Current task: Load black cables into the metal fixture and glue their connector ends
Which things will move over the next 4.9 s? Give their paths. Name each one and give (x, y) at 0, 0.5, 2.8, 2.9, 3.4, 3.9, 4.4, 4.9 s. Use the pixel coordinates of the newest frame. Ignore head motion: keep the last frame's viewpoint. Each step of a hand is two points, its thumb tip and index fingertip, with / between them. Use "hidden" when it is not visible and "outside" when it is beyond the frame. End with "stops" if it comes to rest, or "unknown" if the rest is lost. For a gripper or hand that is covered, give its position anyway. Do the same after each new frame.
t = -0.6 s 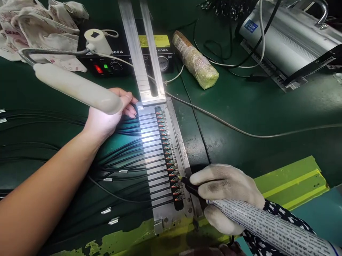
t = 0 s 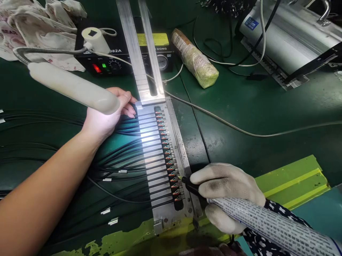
glue dispenser pen with black tip and printed wrap: (243, 213) (244, 213) hidden (253, 242) (252, 239) (252, 239) (251, 236) outside

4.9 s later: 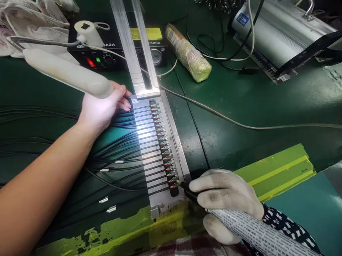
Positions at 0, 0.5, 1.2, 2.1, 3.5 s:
glue dispenser pen with black tip and printed wrap: (243, 224) (243, 226) (245, 230) (246, 237) (246, 239)
right hand: (206, 212)/(202, 210) (210, 214)/(204, 210) (213, 222)/(207, 216) (211, 232)/(205, 218) (216, 233)/(208, 222)

